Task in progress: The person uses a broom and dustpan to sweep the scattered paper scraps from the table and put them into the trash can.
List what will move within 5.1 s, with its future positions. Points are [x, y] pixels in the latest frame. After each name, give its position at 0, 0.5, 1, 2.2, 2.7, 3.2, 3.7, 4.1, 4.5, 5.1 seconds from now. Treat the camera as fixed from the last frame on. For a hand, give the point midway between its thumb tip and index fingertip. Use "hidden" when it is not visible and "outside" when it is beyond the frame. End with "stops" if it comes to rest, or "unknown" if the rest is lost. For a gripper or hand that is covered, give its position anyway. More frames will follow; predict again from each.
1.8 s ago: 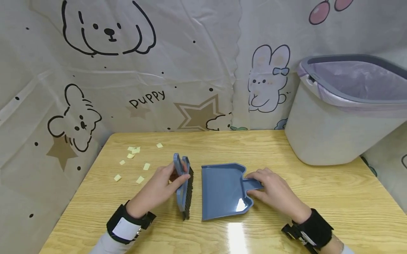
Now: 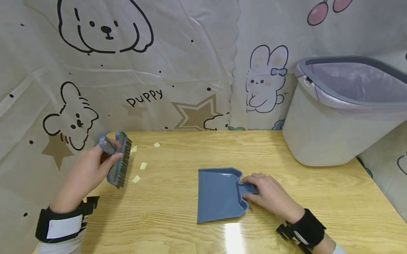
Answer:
blue hand brush: [119, 159] [97, 161] [106, 161] [139, 177] [150, 184] [155, 160] [170, 167] [165, 176] [164, 187] [144, 172]
yellow paper scrap: [113, 177] [113, 177] [113, 177] [142, 187] [152, 193] stops
yellow paper scrap: [136, 179] [136, 179] [136, 179] [148, 183] [156, 188] stops
yellow paper scrap: [143, 166] [143, 166] [143, 166] [160, 173] [167, 177] [168, 178] [168, 178] [168, 180] [167, 193] [168, 194]
left hand: [121, 151] [101, 153] [109, 158] [142, 171] [154, 177] [153, 162] [158, 170] [154, 176] [155, 186] [145, 166]

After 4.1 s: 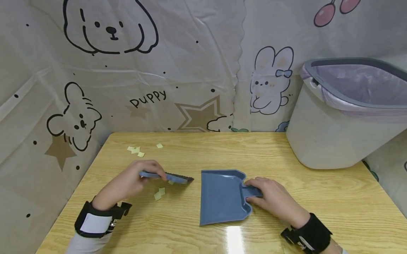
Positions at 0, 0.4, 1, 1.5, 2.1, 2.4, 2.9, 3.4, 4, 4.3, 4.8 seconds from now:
blue hand brush: [169, 177] [168, 189] [148, 173] [144, 188] [166, 194] [176, 196] [178, 176] [158, 192] [186, 203] [195, 198] [167, 187]
yellow paper scrap: [158, 195] [158, 195] [158, 195] [158, 195] [174, 202] [183, 205] [183, 205] [183, 205] [201, 205] [209, 205] [209, 206]
yellow paper scrap: [162, 190] [162, 190] [162, 190] [162, 190] [177, 195] [185, 198] [186, 198] [186, 198] [203, 199] [211, 199] [212, 199]
yellow paper scrap: [171, 182] [171, 194] [172, 196] [172, 196] [175, 198] [189, 204] [190, 205] [190, 205] [192, 206] [215, 205] [217, 205]
left hand: [158, 177] [159, 187] [148, 167] [151, 173] [173, 183] [180, 185] [174, 179] [165, 179] [191, 190] [193, 187] [169, 174]

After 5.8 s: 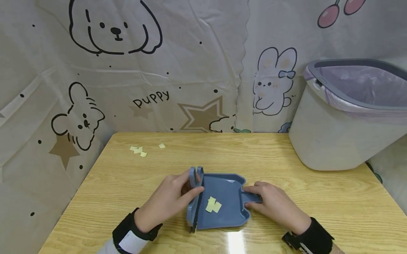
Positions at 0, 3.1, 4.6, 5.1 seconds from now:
blue hand brush: [195, 199] [179, 189] stops
left hand: [197, 185] [182, 175] [183, 177] [183, 178]

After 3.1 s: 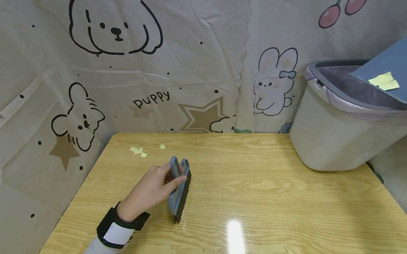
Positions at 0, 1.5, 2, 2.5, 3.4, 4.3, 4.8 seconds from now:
blue hand brush: [180, 190] [181, 191] [180, 192] [181, 191] [180, 192] [181, 192] [175, 182]
left hand: [183, 175] [184, 178] [184, 179] [184, 179] [184, 181] [184, 180] [175, 171]

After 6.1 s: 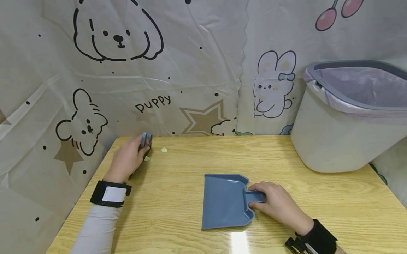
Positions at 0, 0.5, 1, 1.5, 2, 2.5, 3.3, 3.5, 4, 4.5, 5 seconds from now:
blue hand brush: [145, 145] [155, 157] [155, 137] [166, 149] [169, 161] [175, 180] [174, 173] [180, 175] [180, 192] [167, 195] [170, 205]
yellow paper scrap: [147, 159] [159, 165] [165, 168] [165, 168] [166, 171] [170, 180] [178, 198] [178, 198] [177, 206] [212, 206] [212, 206]
yellow paper scrap: [164, 150] [164, 150] [164, 150] [168, 158] [172, 165] [176, 176] [183, 194] [183, 194] [183, 202] [185, 207] [185, 207]
left hand: [146, 145] [157, 150] [153, 140] [162, 149] [165, 165] [172, 185] [171, 175] [175, 176] [179, 191] [169, 185] [177, 187]

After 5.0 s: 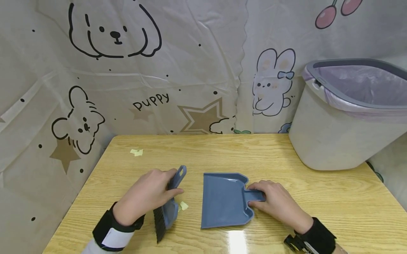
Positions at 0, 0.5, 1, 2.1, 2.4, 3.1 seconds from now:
blue hand brush: [169, 205] [194, 198] [187, 184] [200, 194] [203, 195] [184, 188]
yellow paper scrap: [184, 206] [184, 206] [184, 206] [184, 206] [214, 200] [217, 197]
left hand: [176, 186] [198, 184] [187, 175] [203, 184] [202, 183] [186, 174]

